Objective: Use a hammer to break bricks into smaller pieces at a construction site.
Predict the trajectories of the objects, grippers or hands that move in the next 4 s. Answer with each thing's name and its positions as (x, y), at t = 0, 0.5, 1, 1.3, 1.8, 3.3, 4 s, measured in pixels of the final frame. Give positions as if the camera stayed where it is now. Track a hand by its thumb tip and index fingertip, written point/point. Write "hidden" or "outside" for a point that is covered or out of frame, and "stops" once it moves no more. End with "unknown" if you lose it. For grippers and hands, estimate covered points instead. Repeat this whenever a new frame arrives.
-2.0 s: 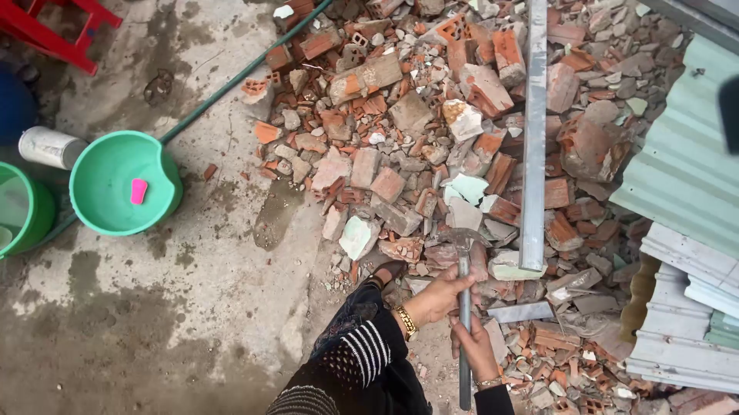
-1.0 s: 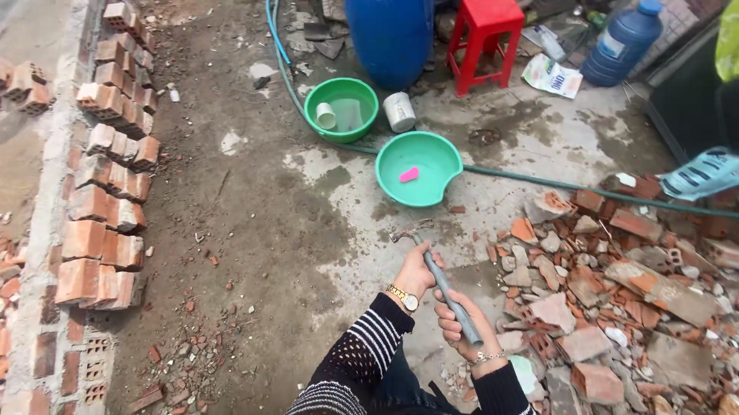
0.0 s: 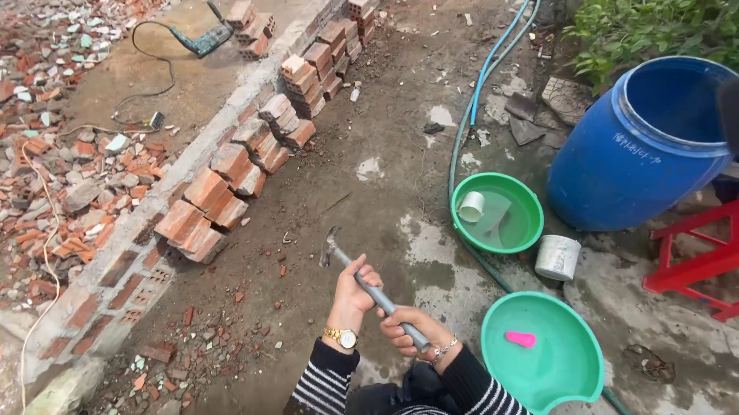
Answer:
metal claw hammer: (372, 290) (371, 192) (432, 61) (445, 29) outside outside outside
left hand: (361, 257)/(358, 268) (352, 184)/(349, 191) (429, 51)/(425, 55) (442, 27)/(436, 29) outside outside outside
right hand: (392, 322)/(385, 314) (395, 190)/(390, 190) (441, 66)/(436, 64) (452, 25)/(447, 25) outside outside outside

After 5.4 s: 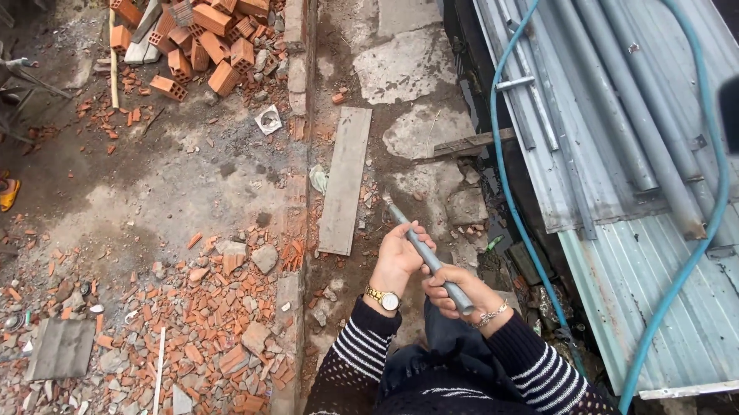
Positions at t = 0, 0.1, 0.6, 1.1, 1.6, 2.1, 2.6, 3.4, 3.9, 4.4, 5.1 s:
metal claw hammer: (425, 254) (412, 218) (334, 102) outside outside outside outside outside outside outside outside
flat orange brick shard: hidden hidden hidden hidden hidden hidden hidden outside (260, 26) outside (271, 5)
left hand: (409, 221)/(414, 224) (386, 193)/(397, 193) (295, 108)/(311, 97) outside outside outside outside outside (267, 17)/(262, 25) outside (270, 1)/(269, 7)
right hand: (430, 280)/(428, 271) (420, 233)/(415, 226) (353, 96)/(345, 97) outside outside outside outside outside outside outside outside

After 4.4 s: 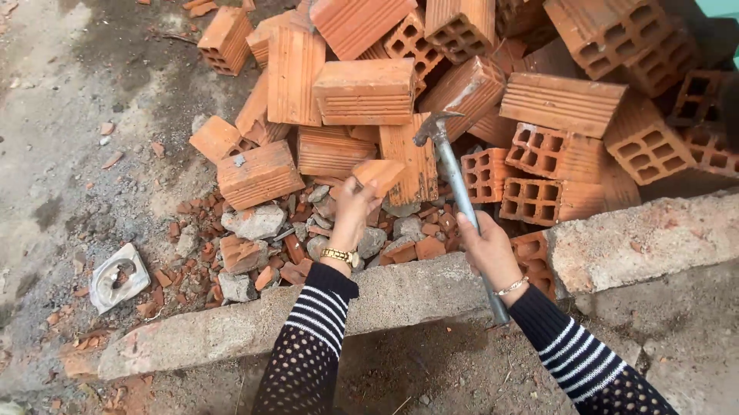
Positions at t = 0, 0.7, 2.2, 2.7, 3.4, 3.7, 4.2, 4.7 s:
metal claw hammer: (462, 202) (441, 218) (393, 301) (389, 300) (362, 243) (388, 234) (427, 215) (428, 221)
flat orange brick shard: (379, 175) (378, 223) (336, 295) (329, 297) (310, 247) stops
mortar-covered brick chunk: (242, 254) (242, 254) (242, 254) (242, 254) (249, 254) (255, 261) (359, 230) (372, 229)
left hand: (377, 179)/(369, 170) (370, 224)/(360, 222) (337, 314)/(317, 275) (336, 314)/(315, 275) (265, 256)/(256, 250) (263, 257)/(259, 251) (350, 216)/(340, 211) (359, 207)/(355, 208)
right hand: (464, 217)/(461, 224) (447, 253)/(454, 246) (421, 327)/(428, 321) (415, 324)/(425, 321) (364, 245)/(367, 262) (388, 238)/(392, 250) (432, 230)/(437, 241) (437, 247)/(448, 246)

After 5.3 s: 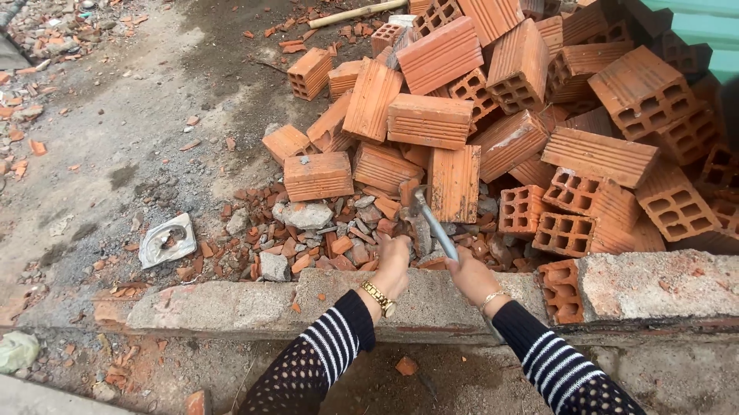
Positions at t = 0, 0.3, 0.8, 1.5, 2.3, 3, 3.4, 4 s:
metal claw hammer: (446, 244) (436, 194) (447, 212) (441, 196) (440, 228) (439, 189) (446, 219) (418, 238)
left hand: (410, 239)/(397, 238) (439, 210)/(454, 224) (469, 237)/(461, 231) (457, 229)/(463, 237) (458, 247)/(464, 257) (462, 229)/(464, 233) (461, 244)/(462, 257) (436, 256)/(446, 262)
right hand: (442, 261)/(451, 259) (435, 235)/(439, 232) (438, 253)/(441, 246) (435, 263)/(435, 252) (453, 265)/(450, 249) (452, 249)/(452, 220) (444, 262)/(446, 247) (439, 263)/(438, 238)

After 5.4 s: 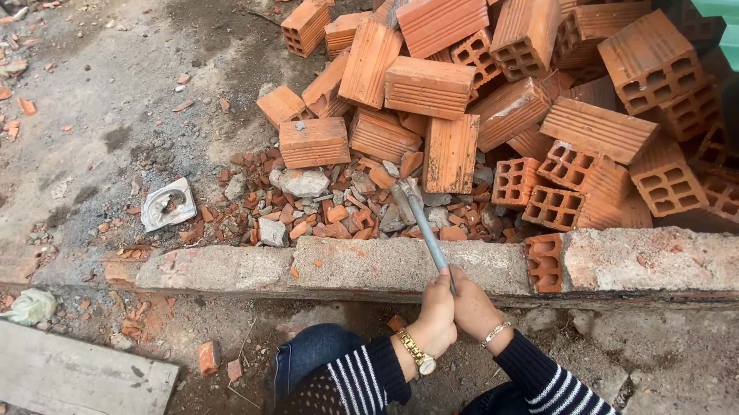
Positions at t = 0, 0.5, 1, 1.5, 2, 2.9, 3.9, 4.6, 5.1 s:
metal claw hammer: (430, 236) (377, 171) (431, 174) (399, 205) (415, 215) (420, 140) (424, 206) (430, 206) (434, 213)
flat gray concrete piece: (301, 183) (301, 183) (301, 183) (301, 183) (301, 183) (301, 183) (301, 183) (313, 175) (308, 167)
left hand: (441, 270)/(456, 280) (414, 241)/(420, 246) (460, 214)/(464, 220) (434, 217)/(434, 233) (442, 239)/(453, 255) (449, 191)/(454, 197) (365, 186)/(384, 196) (305, 190)/(315, 176) (295, 179)/(298, 165)
right hand: (447, 286)/(445, 269) (425, 247)/(418, 209) (447, 243)/(450, 214) (420, 246)/(422, 242) (440, 265)/(446, 264) (451, 228)/(451, 194) (438, 227)/(443, 229) (448, 238)/(444, 237) (439, 249)/(437, 246)

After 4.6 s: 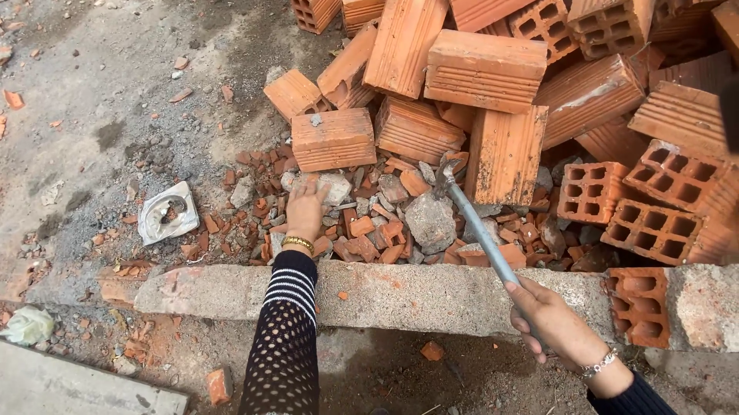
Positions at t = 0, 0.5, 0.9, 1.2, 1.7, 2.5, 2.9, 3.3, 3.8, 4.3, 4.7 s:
metal claw hammer: (483, 236) (488, 244) (498, 257) (569, 217) (474, 239) (518, 221) (502, 243) (543, 209) (490, 232) (516, 168) (490, 226)
flat gray concrete piece: (328, 188) (322, 182) (349, 180) (457, 225) (436, 217) (439, 225) (441, 233) (460, 217) (445, 215) (430, 228) (430, 228)
left hand: (317, 203)/(329, 186) (306, 195)/(309, 178) (327, 171)/(325, 168) (440, 216)/(431, 214) (388, 195)/(395, 212) (455, 239)/(408, 219) (431, 230)/(402, 203) (429, 232)/(435, 182) (432, 246)/(403, 192) (378, 215)/(371, 201) (390, 207)/(387, 190)
right hand: (512, 285)/(500, 277) (496, 295)/(491, 288) (504, 297)/(501, 292) (594, 295)/(576, 299) (494, 290)/(502, 291) (540, 283)/(539, 279) (509, 278)/(509, 289) (562, 269)/(549, 283) (504, 277)/(510, 265) (535, 276)/(537, 263) (515, 264)/(511, 273)

